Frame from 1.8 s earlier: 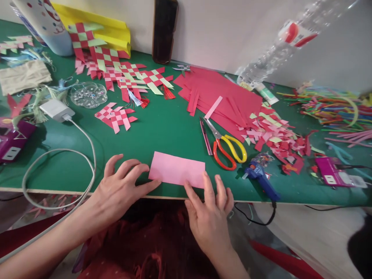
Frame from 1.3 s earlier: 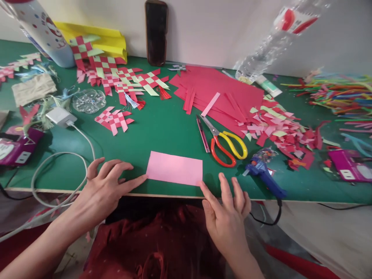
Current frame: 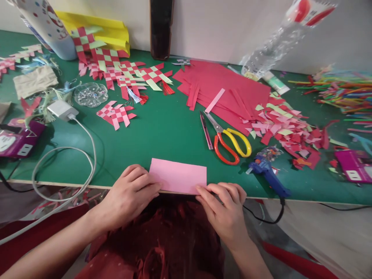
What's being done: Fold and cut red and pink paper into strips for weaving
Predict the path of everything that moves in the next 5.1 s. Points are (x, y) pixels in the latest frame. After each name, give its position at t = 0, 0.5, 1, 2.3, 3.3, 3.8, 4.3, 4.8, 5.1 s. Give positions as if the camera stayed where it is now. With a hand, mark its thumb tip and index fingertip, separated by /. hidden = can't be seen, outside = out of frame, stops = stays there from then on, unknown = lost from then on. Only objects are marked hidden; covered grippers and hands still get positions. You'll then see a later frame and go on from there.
left hand: (155, 190)/(162, 187) (157, 183)/(156, 185) (157, 177)/(152, 181) (163, 193)/(173, 187) (136, 192)/(152, 183) (149, 189)/(155, 189) (150, 189)/(158, 188) (154, 181)/(156, 185) (155, 175)/(154, 179)
right hand: (201, 194)/(197, 189) (203, 188)/(201, 190) (201, 183)/(204, 187) (203, 185)/(199, 175) (197, 198)/(194, 181) (202, 193)/(201, 184) (204, 193)/(200, 186) (205, 190)/(202, 189) (205, 185)/(204, 188)

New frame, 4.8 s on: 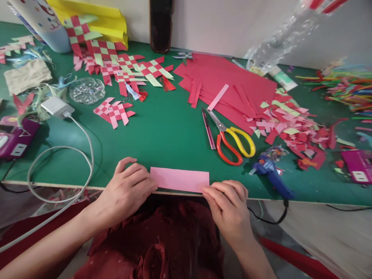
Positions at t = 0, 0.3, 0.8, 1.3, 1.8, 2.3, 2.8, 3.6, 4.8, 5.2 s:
pink paper sheet: (180, 181) (181, 177) (181, 176) (181, 176) (182, 176) (181, 178) (182, 176) (182, 176) (179, 172) (180, 173)
left hand: (154, 183)/(156, 187) (155, 177)/(154, 180) (156, 172)/(151, 179) (154, 170)/(156, 171) (166, 185)/(176, 181) (166, 196)/(176, 184) (168, 197)/(176, 183) (160, 194)/(167, 179) (165, 202)/(173, 180) (159, 201)/(162, 178)
right hand: (207, 192)/(203, 190) (207, 186)/(206, 189) (207, 183)/(207, 187) (206, 182)/(208, 185) (206, 182)/(208, 181) (208, 190)/(199, 181) (181, 201)/(178, 181) (185, 200)/(184, 183) (178, 201)/(182, 179) (198, 203)/(201, 183)

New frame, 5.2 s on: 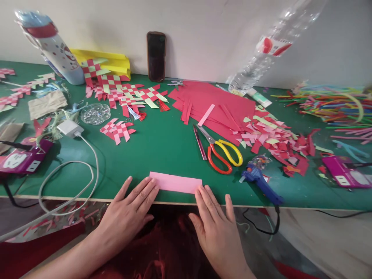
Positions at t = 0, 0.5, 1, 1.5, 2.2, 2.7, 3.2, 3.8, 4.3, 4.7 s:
left hand: (157, 212)/(160, 189) (156, 188)/(161, 182) (156, 187)/(162, 187) (156, 206)/(163, 191) (160, 192)/(164, 185) (158, 191)/(162, 193) (155, 201)/(162, 193) (159, 191)/(157, 192) (154, 200)/(154, 200) (152, 196)/(157, 187)
right hand: (193, 212)/(195, 192) (200, 195)/(195, 182) (199, 194)/(194, 195) (196, 201)/(193, 198) (185, 196)/(184, 189) (187, 194)/(185, 199) (189, 204)/(184, 198) (196, 199)/(192, 198) (196, 202)/(192, 203) (196, 198)/(191, 191)

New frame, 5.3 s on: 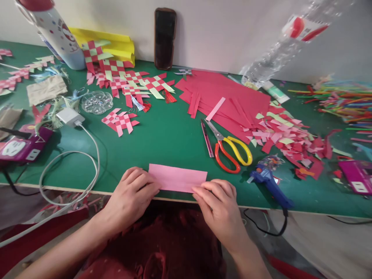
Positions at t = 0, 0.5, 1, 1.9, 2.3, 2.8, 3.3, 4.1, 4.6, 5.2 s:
pink paper sheet: (177, 178) (177, 172) (177, 170) (177, 171) (176, 170) (176, 169) (177, 167) (180, 169) (180, 171) (183, 170)
left hand: (154, 187)/(161, 187) (155, 176)/(160, 176) (158, 176)/(165, 173) (157, 167)/(157, 170) (157, 169)/(158, 170) (155, 170)/(158, 170) (157, 162)/(158, 164) (166, 167)/(166, 167) (165, 166)/(164, 168) (172, 167)/(167, 168)
right hand: (197, 192)/(193, 188) (198, 182)/(196, 182) (198, 177)/(196, 178) (196, 177)/(195, 180) (196, 179)/(194, 178) (197, 179)/(193, 176) (197, 171)/(196, 172) (196, 176)/(194, 171) (196, 175)/(193, 174) (199, 167)/(197, 169)

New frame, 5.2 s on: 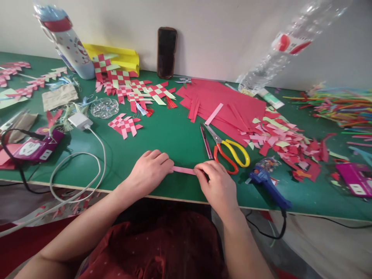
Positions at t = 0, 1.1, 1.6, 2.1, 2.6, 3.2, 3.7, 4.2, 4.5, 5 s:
pink paper sheet: (184, 170) (190, 194) (183, 178) (174, 176) (173, 178) (173, 171) (173, 175) stops
left hand: (173, 167)/(168, 169) (191, 193)/(187, 203) (172, 178)/(171, 185) (164, 172)/(165, 172) (155, 185)/(161, 185) (154, 176)/(157, 180) (157, 181)/(159, 178) (161, 181)/(165, 181) (152, 190)/(161, 183) (156, 181)/(157, 182)
right hand: (198, 168)/(197, 170) (200, 187)/(194, 192) (198, 177)/(202, 169) (184, 178)/(183, 178) (187, 187)/(186, 185) (187, 183)/(185, 186) (184, 185)/(182, 186) (177, 186)/(175, 183) (177, 191)/(172, 183) (181, 187)/(177, 185)

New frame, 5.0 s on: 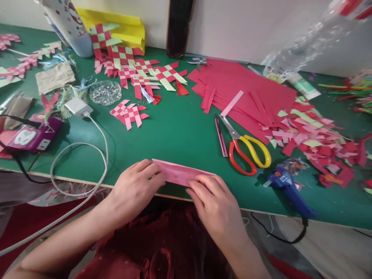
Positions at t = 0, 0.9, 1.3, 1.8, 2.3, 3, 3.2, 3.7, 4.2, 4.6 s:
left hand: (164, 179)/(165, 180) (164, 178)/(168, 178) (174, 180)/(175, 179) (172, 179)/(173, 179) (157, 182)/(166, 177) (158, 178)/(164, 177) (159, 177)/(163, 179) (163, 171)/(159, 173) (161, 169)/(154, 171) (162, 168)/(151, 170)
right hand: (191, 188)/(187, 185) (184, 186)/(182, 179) (187, 182)/(183, 183) (189, 183)/(182, 181) (199, 189)/(190, 184) (189, 190)/(186, 187) (190, 187)/(187, 187) (190, 183)/(189, 185) (191, 180)/(193, 184) (194, 179)/(198, 184)

